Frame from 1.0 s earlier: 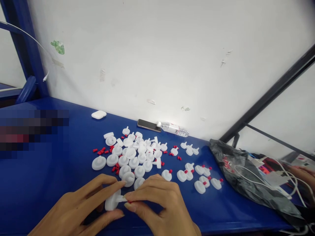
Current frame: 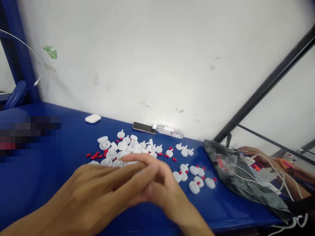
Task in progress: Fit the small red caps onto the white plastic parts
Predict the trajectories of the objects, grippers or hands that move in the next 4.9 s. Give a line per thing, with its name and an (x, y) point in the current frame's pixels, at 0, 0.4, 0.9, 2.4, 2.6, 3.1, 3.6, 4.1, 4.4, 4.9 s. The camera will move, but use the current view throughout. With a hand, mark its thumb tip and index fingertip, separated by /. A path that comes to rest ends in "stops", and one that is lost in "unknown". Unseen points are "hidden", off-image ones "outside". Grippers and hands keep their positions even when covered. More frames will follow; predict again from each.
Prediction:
white plastic nozzle lid: (132, 177) (148, 153) (162, 134) hidden hidden hidden hidden hidden hidden hidden
right hand: (139, 190)/(122, 160) (147, 135)/(138, 126) (156, 129)/(157, 130) (161, 136)/(159, 139) (157, 139)/(155, 140) (154, 148)/(152, 148) (154, 149)/(152, 150) (156, 151)/(151, 150) (153, 153)/(150, 151) (156, 156)/(150, 152)

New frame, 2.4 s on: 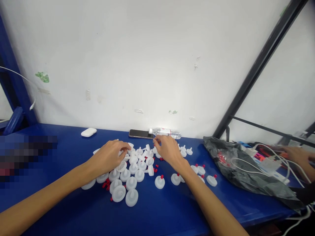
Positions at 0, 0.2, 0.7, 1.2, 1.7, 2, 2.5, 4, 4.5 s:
white plastic nozzle lid: hidden (123, 149) (123, 146) (121, 147) (126, 144) (127, 147) (127, 149) (129, 152) (129, 153)
left hand: (127, 150)/(131, 151) (131, 144)/(132, 146) (131, 138)/(128, 141) (130, 140)/(127, 148) (130, 146)/(134, 146) (131, 146)/(133, 148) (131, 147)/(133, 150) (130, 149)/(134, 152) (129, 150)/(133, 153)
right hand: (156, 140)/(154, 143) (151, 143)/(151, 145) (150, 153)/(148, 154) (150, 155)/(149, 155) (152, 156)/(148, 156) (150, 158)/(147, 157) (152, 161)/(147, 157) (148, 155)/(145, 156) (145, 159)/(137, 159)

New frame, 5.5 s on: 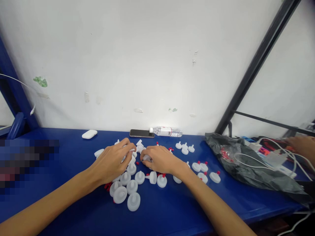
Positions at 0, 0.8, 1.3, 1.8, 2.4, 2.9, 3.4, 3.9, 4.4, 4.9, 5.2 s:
left hand: (130, 150)/(135, 152) (130, 151)/(135, 154) (131, 152)/(135, 155) (132, 154)/(136, 156) (132, 155)/(136, 158) (132, 156)/(136, 159) (132, 156)/(135, 160) (133, 157)/(133, 163) (133, 158)/(133, 162) (133, 158)/(133, 163) (134, 158)/(136, 162)
right hand: (146, 161)/(142, 161) (148, 163)/(140, 161) (143, 167)/(144, 166) (145, 161)/(137, 157) (145, 160)/(138, 160) (144, 159)/(138, 160) stops

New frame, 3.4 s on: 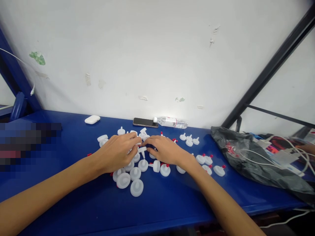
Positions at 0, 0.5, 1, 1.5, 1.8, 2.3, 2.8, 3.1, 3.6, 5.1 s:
white plastic nozzle lid: (134, 146) (135, 147) (135, 148) (135, 148) (134, 145) (125, 131) (123, 124) (125, 125) (130, 130) (131, 134)
left hand: (136, 144)/(138, 148) (137, 145)/(136, 150) (137, 146)/(136, 150) (136, 146)/(136, 150) (138, 146)/(139, 150) (134, 128)/(134, 136) (130, 123)/(133, 119) (135, 126)/(134, 120) (139, 132)/(136, 128) (139, 136)/(139, 129)
right hand: (148, 148)/(143, 148) (148, 148)/(143, 147) (148, 148)/(142, 147) (148, 148)/(143, 148) (149, 148)/(144, 147) (149, 143)/(145, 145) (138, 165)/(137, 163) (138, 154)/(139, 155) (138, 146)/(140, 147) (159, 131)/(156, 132)

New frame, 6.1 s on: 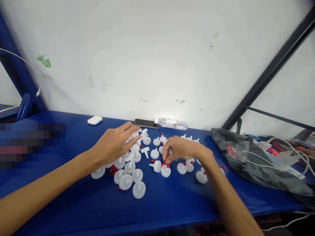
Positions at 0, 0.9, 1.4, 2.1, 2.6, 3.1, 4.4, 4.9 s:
white plastic nozzle lid: (133, 135) (136, 138) (136, 138) (137, 139) (138, 138) (138, 138) (138, 140) (139, 143)
left hand: (140, 137)/(140, 131) (143, 145)/(146, 140) (142, 144)/(145, 140) (142, 145)/(144, 139) (141, 142)/(143, 134) (140, 140)/(140, 133) (141, 143)/(144, 136) (144, 146)/(146, 139)
right hand: (167, 162)/(166, 164) (148, 145)/(140, 130) (149, 141)/(140, 130) (149, 140)/(138, 132) (150, 136)/(140, 132) (148, 136)/(140, 130) (144, 145)/(143, 129) (142, 143)/(137, 130)

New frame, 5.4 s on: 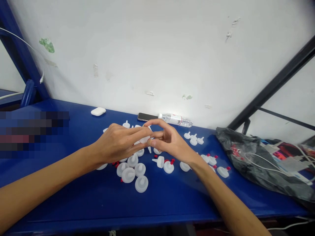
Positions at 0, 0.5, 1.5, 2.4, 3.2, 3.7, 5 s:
white plastic nozzle lid: (144, 138) (144, 139) (149, 140) (149, 144) (148, 145) (147, 146) (146, 149)
left hand: (150, 143)/(151, 135) (146, 141)/(150, 135) (142, 138)/(157, 133) (144, 143)/(159, 137) (145, 144)/(158, 137) (144, 144)/(157, 138) (147, 147)/(157, 139)
right hand: (147, 144)/(145, 128) (144, 146)/(143, 126) (139, 147)/(138, 129) (138, 151)/(133, 134) (137, 152)/(130, 136) (137, 153)/(130, 136) (135, 155)/(132, 142)

